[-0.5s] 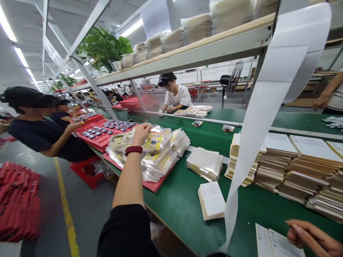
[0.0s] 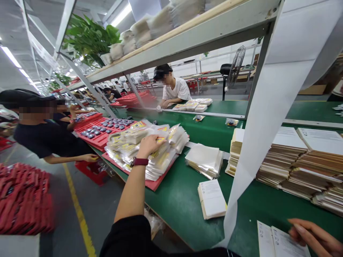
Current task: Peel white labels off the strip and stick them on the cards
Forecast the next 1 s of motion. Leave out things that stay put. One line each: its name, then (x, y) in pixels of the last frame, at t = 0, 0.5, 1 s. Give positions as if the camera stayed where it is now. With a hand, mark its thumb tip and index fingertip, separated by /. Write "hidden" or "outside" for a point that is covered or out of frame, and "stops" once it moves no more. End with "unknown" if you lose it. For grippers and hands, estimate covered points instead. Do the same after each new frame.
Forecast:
long white label strip: (260, 132) (260, 132) (260, 217)
left hand: (165, 136)/(160, 138) (162, 166)/(167, 164) outside

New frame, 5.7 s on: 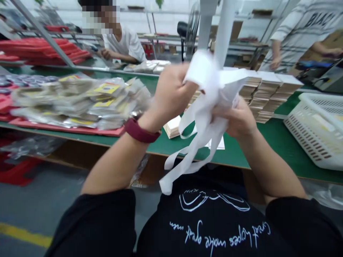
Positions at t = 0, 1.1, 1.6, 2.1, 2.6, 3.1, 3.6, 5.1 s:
long white label strip: (209, 107) (185, 141) (205, 144) (190, 131) (205, 127) (210, 131) (215, 134) (225, 164)
white printed card: hidden hidden (218, 139) (218, 139) (218, 139) (232, 158) (251, 144) (251, 144)
left hand: (199, 78)/(194, 90) (156, 82)/(149, 78) (189, 122)/(185, 112) (167, 216)/(200, 185) (207, 153)/(204, 141) (208, 144)/(204, 143) (218, 131)/(219, 122) (204, 135)/(200, 123)
right hand: (208, 113)/(203, 99) (233, 157)/(228, 161) (263, 153)/(263, 154) (207, 169)/(195, 158) (225, 167)/(229, 152) (245, 166)/(238, 160) (221, 142)/(227, 127) (231, 158)/(227, 151)

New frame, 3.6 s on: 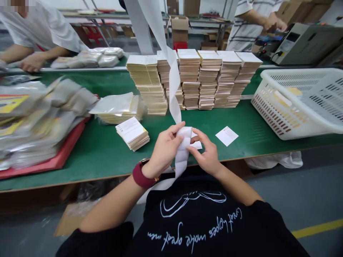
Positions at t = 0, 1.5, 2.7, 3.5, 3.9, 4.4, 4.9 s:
long white label strip: (181, 139) (200, 169) (148, 154) (144, 151) (147, 147) (146, 147) (150, 145)
white printed card: (209, 139) (209, 139) (209, 139) (209, 139) (209, 139) (209, 139) (230, 132)
left hand: (184, 135)/(185, 122) (170, 143)/(163, 128) (204, 154)/(202, 159) (202, 161)/(206, 162) (202, 156)/(206, 158) (202, 158)/(208, 157) (197, 150)/(201, 150)
right hand: (189, 148)/(192, 129) (205, 161)/(200, 153) (212, 152)/(210, 151) (228, 137)/(227, 135) (214, 139)/(213, 138) (221, 135)/(223, 131) (231, 136)/(239, 126)

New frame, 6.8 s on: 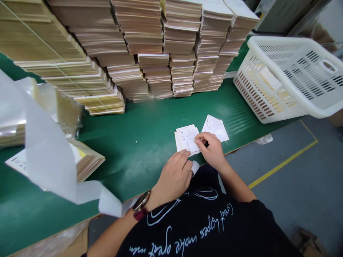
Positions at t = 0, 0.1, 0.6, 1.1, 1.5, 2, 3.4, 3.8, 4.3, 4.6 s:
long white label strip: (91, 191) (91, 190) (90, 190) (90, 193) (90, 193) (88, 202) (89, 194) (92, 193) (91, 195) (89, 198)
white printed card: (190, 141) (190, 141) (190, 141) (194, 140) (198, 141) (222, 134) stops
white printed card: hidden hidden hidden hidden hidden (193, 143) (193, 143) (193, 143) (197, 144) (217, 131)
left hand: (188, 168)/(192, 166) (188, 167)/(191, 165) (186, 168)/(192, 165) (187, 168)/(192, 165) (189, 167)/(192, 165) (181, 163)/(187, 164) (190, 170)/(194, 171) (190, 168)/(195, 166) (189, 170)/(194, 169) (176, 165)/(183, 170)
right hand: (196, 140)/(195, 142) (195, 141)/(194, 143) (200, 135)/(205, 125) (203, 138)/(200, 138) (210, 134)/(207, 133) (193, 173)/(190, 163) (202, 143)/(200, 144) (200, 141)/(203, 133) (206, 138)/(208, 140) (205, 154)/(207, 136)

